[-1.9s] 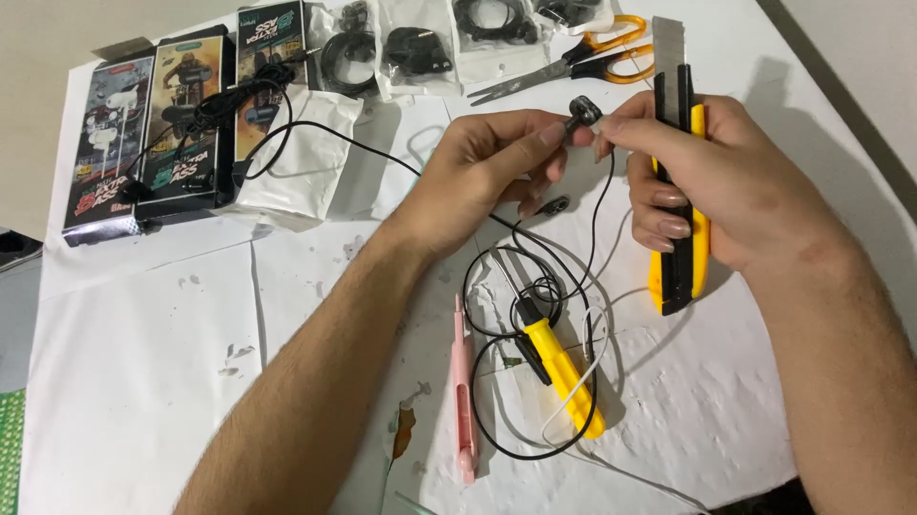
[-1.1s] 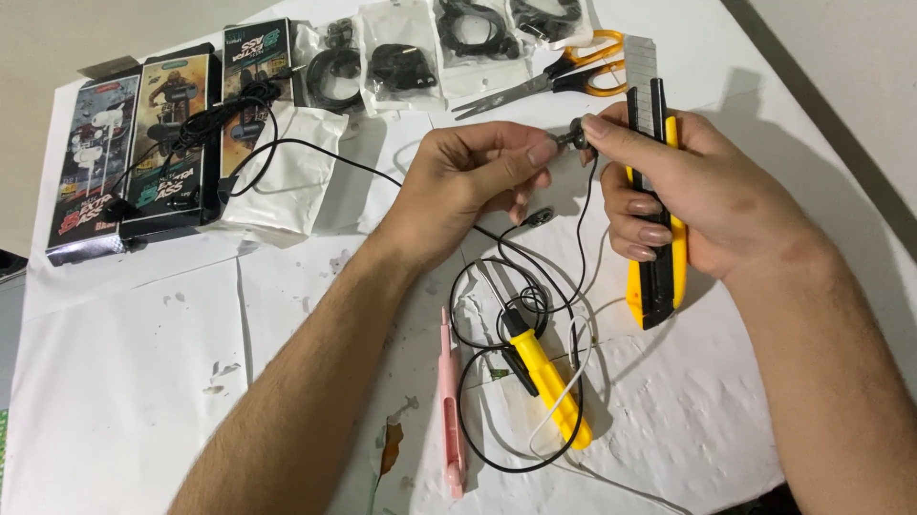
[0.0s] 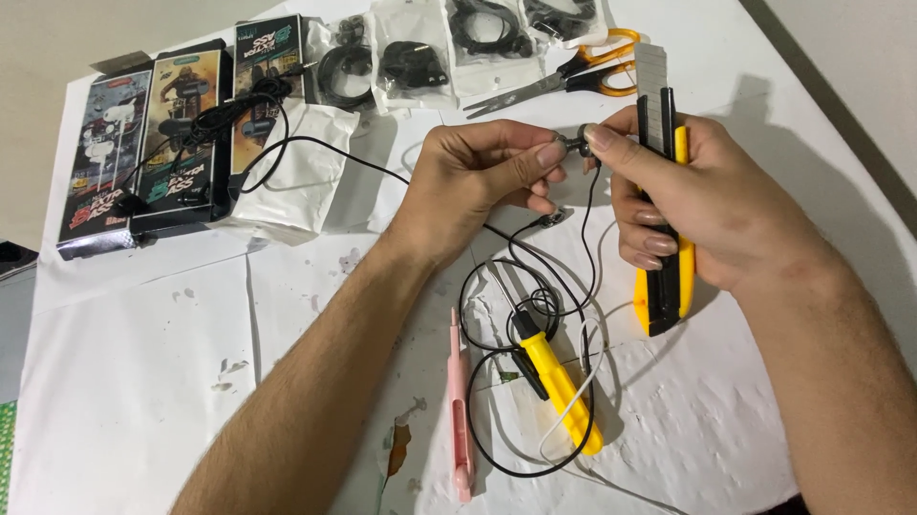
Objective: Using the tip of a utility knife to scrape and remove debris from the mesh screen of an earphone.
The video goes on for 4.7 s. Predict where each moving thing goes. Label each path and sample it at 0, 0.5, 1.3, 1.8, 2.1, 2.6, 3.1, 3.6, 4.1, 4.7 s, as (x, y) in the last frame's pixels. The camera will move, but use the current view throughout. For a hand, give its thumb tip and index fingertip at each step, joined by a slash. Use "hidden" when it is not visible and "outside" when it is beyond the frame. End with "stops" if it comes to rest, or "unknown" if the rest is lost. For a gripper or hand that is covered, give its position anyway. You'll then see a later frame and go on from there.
black wired earphone: (582, 142) (580, 144) (591, 125) (593, 119) (594, 126) (588, 136) (591, 128) stops
left hand: (554, 159)/(563, 149) (555, 167)/(563, 158) (530, 120)/(541, 95) (543, 137)/(564, 86) (549, 140)/(575, 98) (548, 140)/(569, 103) (549, 144)/(570, 108) (545, 145)/(570, 112) (540, 138)/(566, 111) (545, 139)/(563, 83)
right hand: (589, 136)/(607, 152) (588, 137)/(604, 150) (599, 124)/(617, 141) (600, 110)/(617, 138) (600, 120)/(623, 158) (599, 131)/(617, 170) (595, 122)/(618, 160) (592, 123)/(621, 173) (589, 117)/(617, 166) (591, 118)/(615, 166)

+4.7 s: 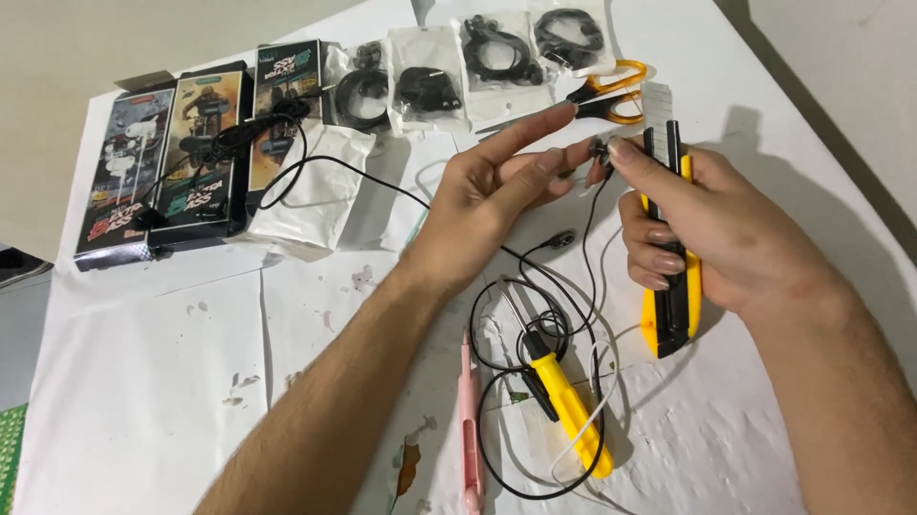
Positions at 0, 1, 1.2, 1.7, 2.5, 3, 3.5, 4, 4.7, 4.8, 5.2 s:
yellow and black utility knife: (669, 235) (667, 236) (668, 235) (667, 235) (668, 241) (667, 239) (670, 238) (672, 234) (662, 275) stops
black wired earphone: (600, 150) (595, 157) (597, 156) (593, 157) (593, 166) (594, 167) (592, 170) (595, 171) (577, 151) stops
left hand: (558, 163)/(575, 110) (553, 157)/(577, 113) (558, 161)/(571, 101) (542, 148)/(569, 108) (581, 169)/(588, 187) (583, 172)/(588, 199) (576, 169)/(592, 209) (589, 175)/(586, 217) (568, 158)/(553, 196) stops
right hand: (602, 144)/(625, 189) (600, 150)/(614, 187) (602, 150)/(631, 195) (600, 148)/(622, 188) (599, 158)/(619, 197) (595, 160)/(628, 202) (597, 162)/(648, 218) (594, 166)/(624, 214) (567, 219)/(604, 260) stops

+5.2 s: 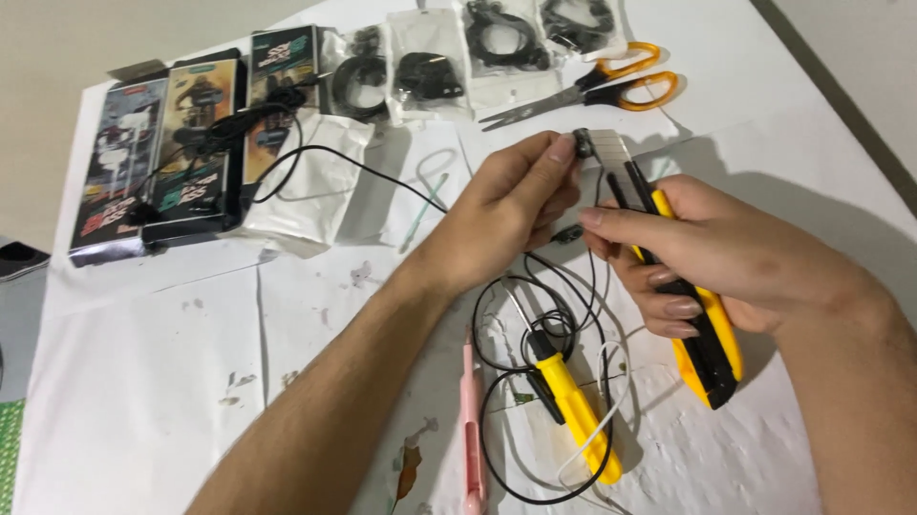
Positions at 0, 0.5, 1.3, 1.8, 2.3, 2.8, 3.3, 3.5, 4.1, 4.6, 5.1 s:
black wired earphone: (582, 143) (582, 145) (586, 147) (586, 152) (588, 152) (590, 156) (581, 150) (583, 149) (590, 157) (602, 170) (593, 156)
left hand: (571, 145)/(559, 192) (572, 146)/(558, 196) (576, 151)/(586, 192) (579, 155)/(578, 202) (585, 160)/(566, 208) (585, 165)/(566, 205) (576, 157)/(568, 197) (574, 148)/(561, 199) (586, 165)/(558, 209) (602, 182)/(570, 218) (585, 160)/(571, 199)

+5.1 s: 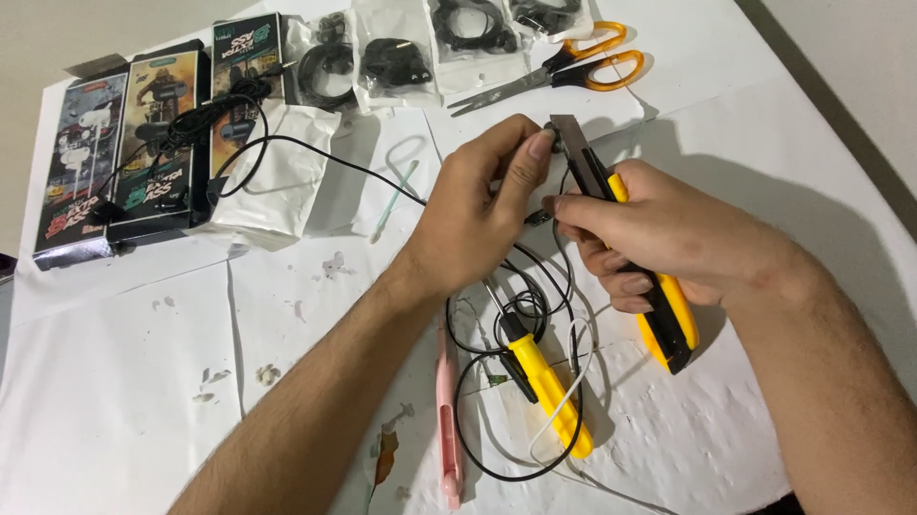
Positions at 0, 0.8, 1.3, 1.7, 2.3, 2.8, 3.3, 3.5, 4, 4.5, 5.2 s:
yellow and black utility knife: (633, 253) (632, 260) (649, 261) (651, 260) (643, 253) (643, 213) (645, 213) (647, 213) (649, 212) (650, 212) (635, 250)
black wired earphone: (553, 137) (550, 136) (556, 142) (564, 156) (562, 144) (563, 140) (556, 141) (560, 139) (553, 137) (551, 135) (542, 129)
left hand: (544, 142)/(535, 182) (549, 142)/(527, 195) (554, 153)/(530, 196) (566, 168)/(537, 204) (557, 149)/(551, 195) (546, 140)/(545, 193) (540, 139)/(525, 196) (541, 136)/(539, 184) (544, 149)/(552, 198) (540, 146)/(543, 192) (531, 129)/(519, 180)
right hand: (552, 205)/(582, 232) (549, 213)/(583, 239) (557, 207)/(606, 237) (561, 209)/(605, 236) (561, 210)/(594, 239) (559, 160)/(576, 177) (556, 165)/(583, 181) (557, 161)/(589, 184) (564, 157)/(570, 173) (563, 152)/(580, 172) (540, 194)/(581, 232)

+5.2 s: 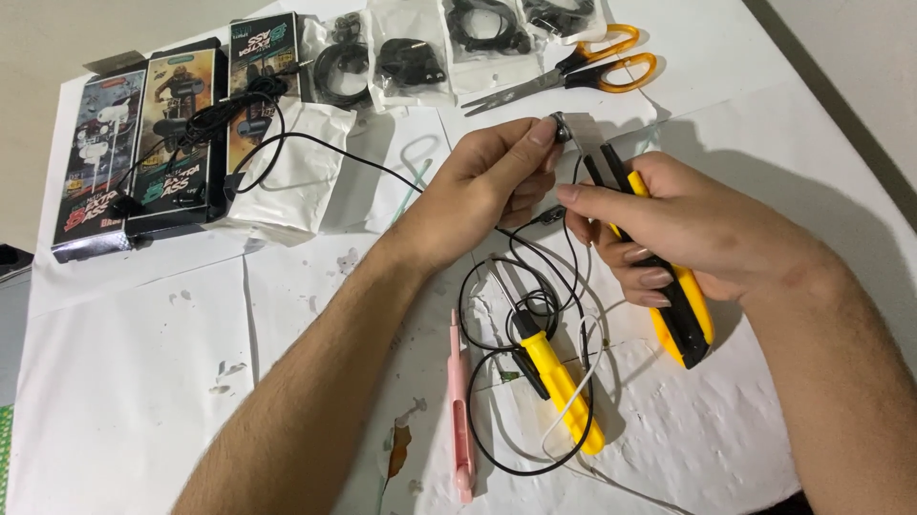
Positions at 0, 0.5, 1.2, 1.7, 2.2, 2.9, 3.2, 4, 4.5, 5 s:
yellow and black utility knife: (649, 249) (651, 255) (653, 253) (646, 252) (635, 234) (626, 229) (627, 231) (627, 237) (640, 233) (655, 234)
black wired earphone: (560, 127) (571, 141) (577, 149) (568, 138) (552, 131) (544, 122) (536, 113) (542, 115) (561, 130) (568, 140)
left hand: (550, 127)/(537, 177) (570, 151)/(553, 197) (574, 151)/(555, 196) (562, 138)/(546, 191) (545, 127)/(534, 176) (530, 113)/(520, 166) (523, 108)/(512, 161) (535, 117)/(528, 167) (559, 140)/(539, 183) (565, 147)/(531, 186)
right hand: (554, 192)/(595, 230) (562, 197)/(601, 239) (577, 206)/(611, 231) (570, 210)/(608, 225) (571, 200)/(571, 224) (559, 185)/(593, 231) (556, 190)/(598, 232) (560, 187)/(613, 216) (570, 183)/(622, 212) (579, 187)/(631, 214)

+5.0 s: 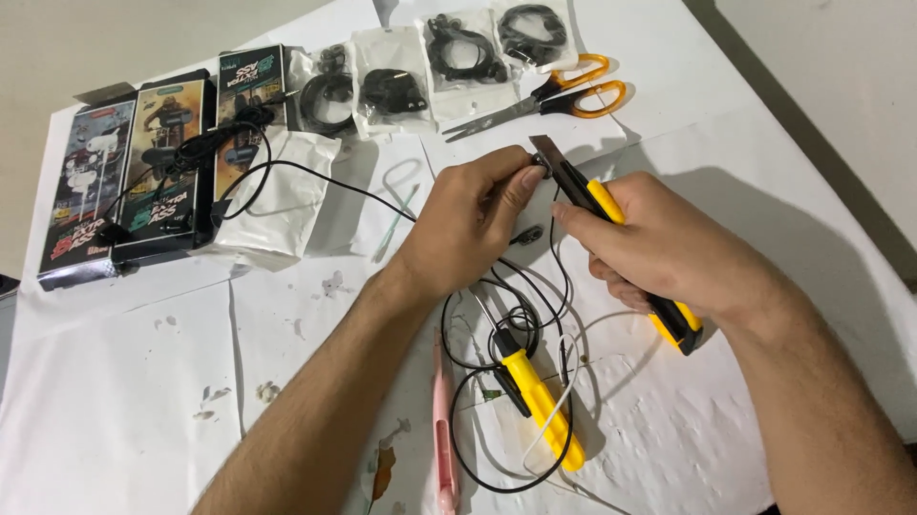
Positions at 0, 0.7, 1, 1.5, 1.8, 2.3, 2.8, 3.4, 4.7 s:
yellow and black utility knife: (628, 252) (615, 249) (611, 250) (618, 228) (614, 220) (622, 213) (623, 223) (603, 254) (606, 259)
black wired earphone: (540, 164) (532, 156) (526, 156) (523, 151) (538, 156) (544, 151) (529, 154) stops
left hand: (538, 171)/(507, 208) (527, 157)/(510, 203) (522, 151)/(507, 204) (504, 142)/(512, 193) (520, 152)/(518, 208) (532, 161)/(535, 206) (515, 149)/(512, 200) (520, 151)/(516, 200) (524, 152)/(510, 199)
right hand: (555, 208)/(603, 234) (546, 206)/(599, 236) (543, 205)/(593, 235) (555, 180)/(584, 210) (542, 176)/(560, 182) (553, 172)/(568, 182) (564, 185)/(574, 209) (537, 204)/(575, 235) (540, 211)/(583, 238)

